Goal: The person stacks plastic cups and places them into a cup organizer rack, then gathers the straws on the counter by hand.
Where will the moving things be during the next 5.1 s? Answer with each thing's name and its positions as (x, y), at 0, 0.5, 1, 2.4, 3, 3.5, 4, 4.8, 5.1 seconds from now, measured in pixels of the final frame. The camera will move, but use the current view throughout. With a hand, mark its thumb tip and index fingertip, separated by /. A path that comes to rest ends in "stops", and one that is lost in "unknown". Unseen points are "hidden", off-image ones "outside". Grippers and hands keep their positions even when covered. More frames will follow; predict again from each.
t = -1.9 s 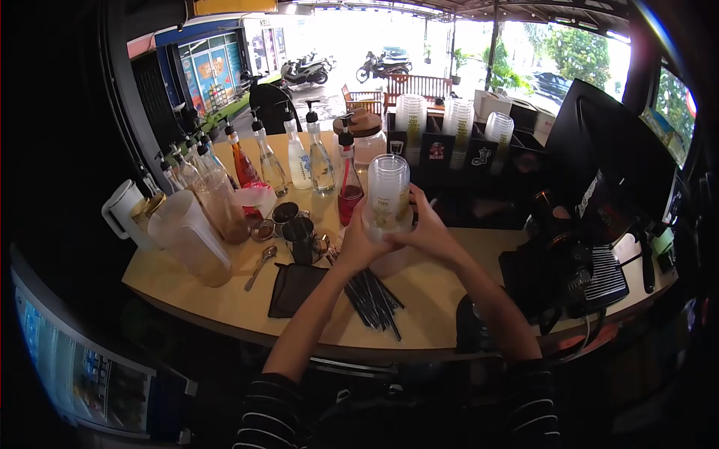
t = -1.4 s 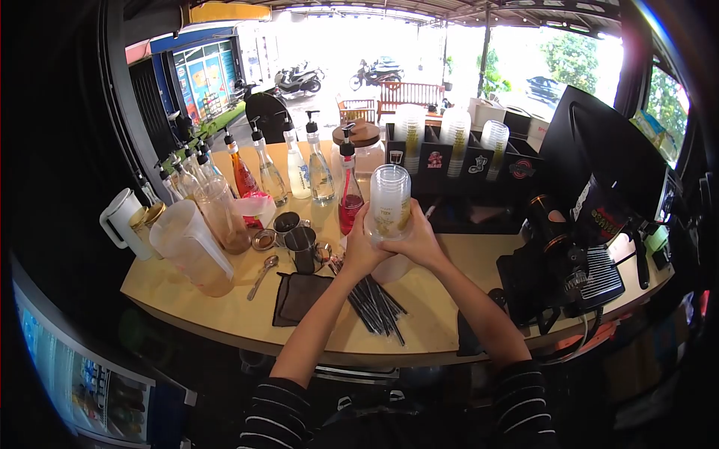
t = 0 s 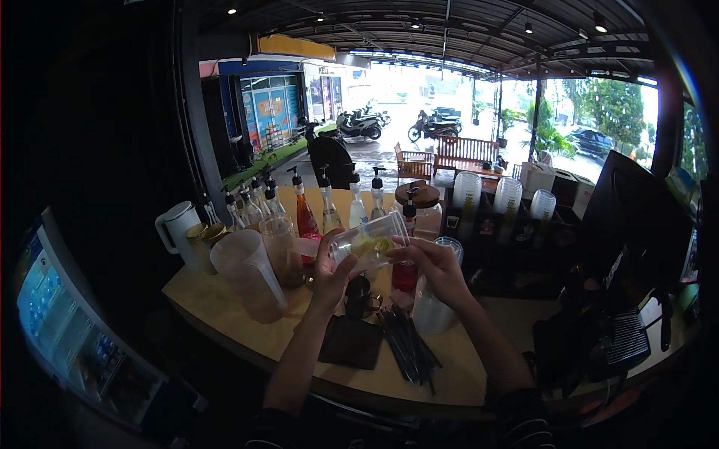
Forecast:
clear plastic cup with yellow print: (370, 242) (386, 243) (415, 227) (543, 196) (542, 202) stops
clear plastic cup with yellow print: hidden hidden hidden hidden hidden (462, 271) (444, 270) (446, 243) (404, 238)
left hand: (352, 255)/(342, 229) (372, 251)/(359, 226) (429, 244)/(402, 206) (505, 254)/(501, 212) (507, 253)/(502, 211) (470, 257)/(467, 240) (448, 311)/(426, 262) (449, 312)/(431, 263) (387, 264)/(353, 197)
right hand: (408, 248)/(393, 238) (425, 253)/(410, 240) (448, 265)/(445, 242) (534, 196)/(546, 172) (531, 209)/(547, 186) (487, 224)/(499, 207) (430, 307)/(455, 258) (435, 282)/(457, 238) (420, 271)/(427, 211)

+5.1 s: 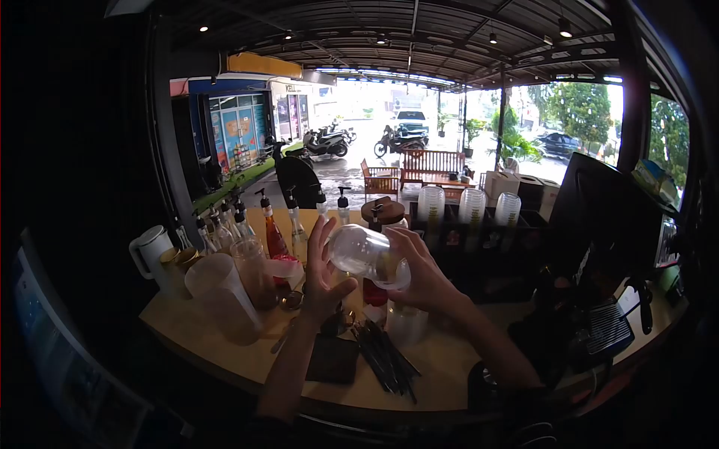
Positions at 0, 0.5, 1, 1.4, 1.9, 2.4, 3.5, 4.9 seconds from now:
clear plastic cup with yellow print: (368, 255) (329, 279) (346, 282) (358, 277) (365, 259) (435, 249) (432, 196) (430, 200)
left hand: (354, 280)/(318, 218) (316, 293)/(303, 270) (338, 301)/(324, 267) (346, 290)/(335, 260) (375, 270)/(366, 252) (438, 270)/(423, 224) (433, 235)/(415, 218) (417, 327)/(400, 289)
right hand: (388, 285)/(390, 228) (369, 284)/(359, 277) (382, 272)/(368, 272) (391, 275)/(378, 273) (392, 289)/(383, 276) (440, 283)/(471, 235) (421, 196)/(425, 167) (401, 321)/(418, 274)

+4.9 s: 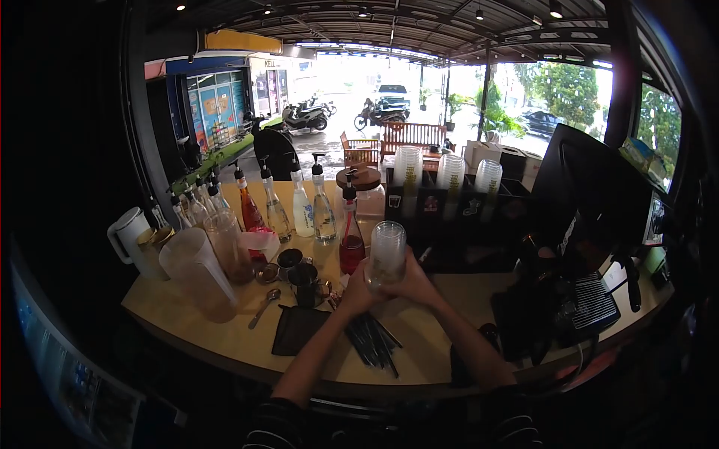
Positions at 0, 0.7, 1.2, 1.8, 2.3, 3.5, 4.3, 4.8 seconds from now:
clear plastic cup with yellow print: (386, 254) (374, 216) (329, 241) (245, 297) (241, 309) (453, 201) (454, 163) (449, 167)
left hand: (395, 296)/(377, 256) (399, 293)/(380, 256) (308, 241)/(293, 219) (240, 323)/(225, 281) (228, 323)/(228, 290) (457, 236)/(435, 174) (438, 232)/(430, 187) (439, 231)/(431, 185)
right hand: (378, 290)/(395, 240) (388, 255)/(402, 203) (365, 272)/(362, 223) (276, 287)/(263, 279) (261, 304)/(251, 294) (442, 220)/(474, 177) (444, 159)/(454, 133) (440, 172)/(448, 147)

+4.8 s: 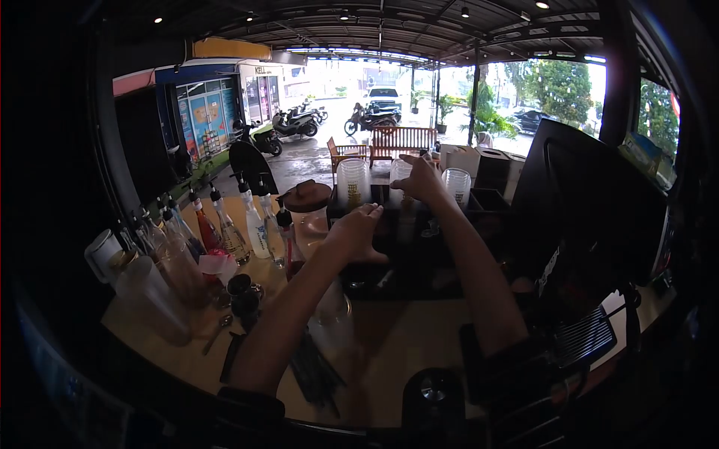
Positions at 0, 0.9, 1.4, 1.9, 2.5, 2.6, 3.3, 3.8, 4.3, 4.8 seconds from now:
clear plastic cup with yellow print: (331, 305) (323, 294) (323, 287) (270, 270) (204, 316) (208, 315) (237, 319) (251, 320) (251, 316) (263, 286)
left hand: (384, 261)/(377, 204) (337, 339)/(301, 287) (339, 330)/(303, 284) (250, 315)/(224, 249) (186, 305)/(196, 294) (189, 310)/(198, 296) (234, 346)/(218, 303) (242, 341)/(231, 298) (243, 334)/(230, 292) (278, 309)/(255, 265)
right hand: (392, 188)/(403, 156) (320, 334)/(338, 275) (314, 327)/(335, 280) (294, 310)/(290, 245) (236, 339)/(226, 328) (240, 334)/(231, 327) (261, 315)/(253, 307) (274, 320)/(269, 303) (279, 319)/(270, 303) (315, 326)/(341, 292)

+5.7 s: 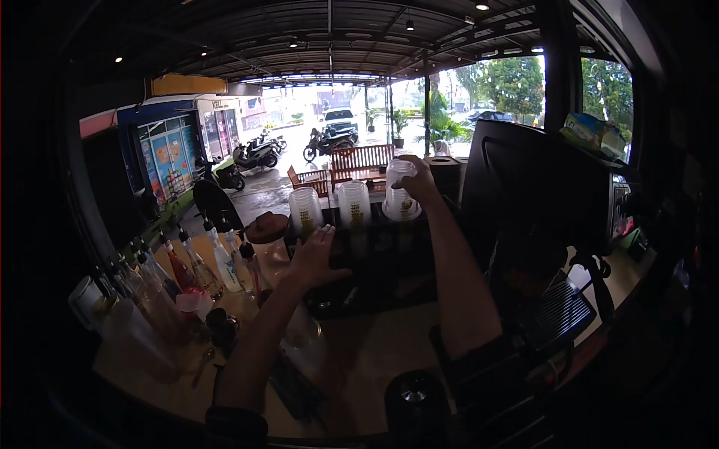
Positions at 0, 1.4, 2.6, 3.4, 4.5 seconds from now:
clear plastic cup with yellow print: (287, 310) (287, 310) (299, 316) (239, 341) (223, 377)
left hand: (348, 275)/(330, 227) (264, 309)/(252, 291) (311, 351)/(275, 309) (188, 361)/(177, 289) (199, 380)/(199, 358)
right hand: (390, 184)/(397, 159) (310, 303)/(314, 262) (281, 354)/(302, 311) (249, 392)/(242, 335) (241, 393)/(239, 376)

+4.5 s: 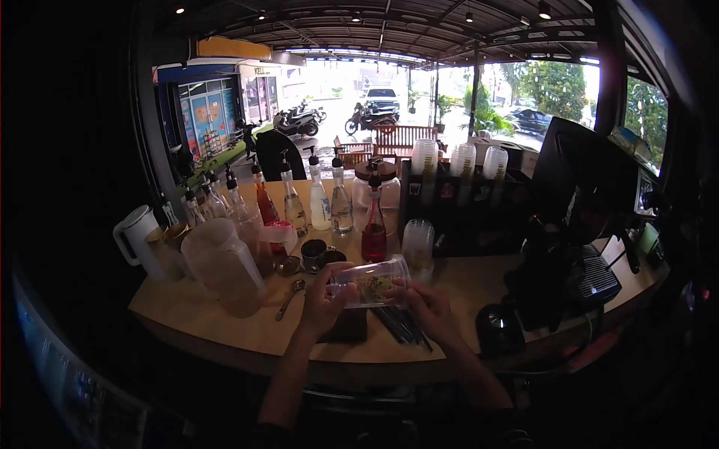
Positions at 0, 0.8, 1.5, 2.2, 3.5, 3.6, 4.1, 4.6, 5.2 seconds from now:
clear plastic cup with yellow print: (372, 284) (367, 286) (362, 284) (374, 285) (367, 274) (368, 273) (378, 273) stops
left hand: (354, 284)/(349, 264) (344, 285)/(341, 266) (328, 269)/(338, 271) (361, 315)/(344, 275) (326, 265)/(351, 274) (334, 268)/(354, 274) (341, 262)/(359, 265) (357, 274)/(359, 258) (351, 264)/(359, 261)
right hand: (407, 290)/(394, 280) (404, 288)/(390, 285) (393, 305)/(385, 293) (414, 272)/(404, 282) (397, 279)/(383, 269) (394, 277)/(383, 269) (407, 259)/(393, 260) stops

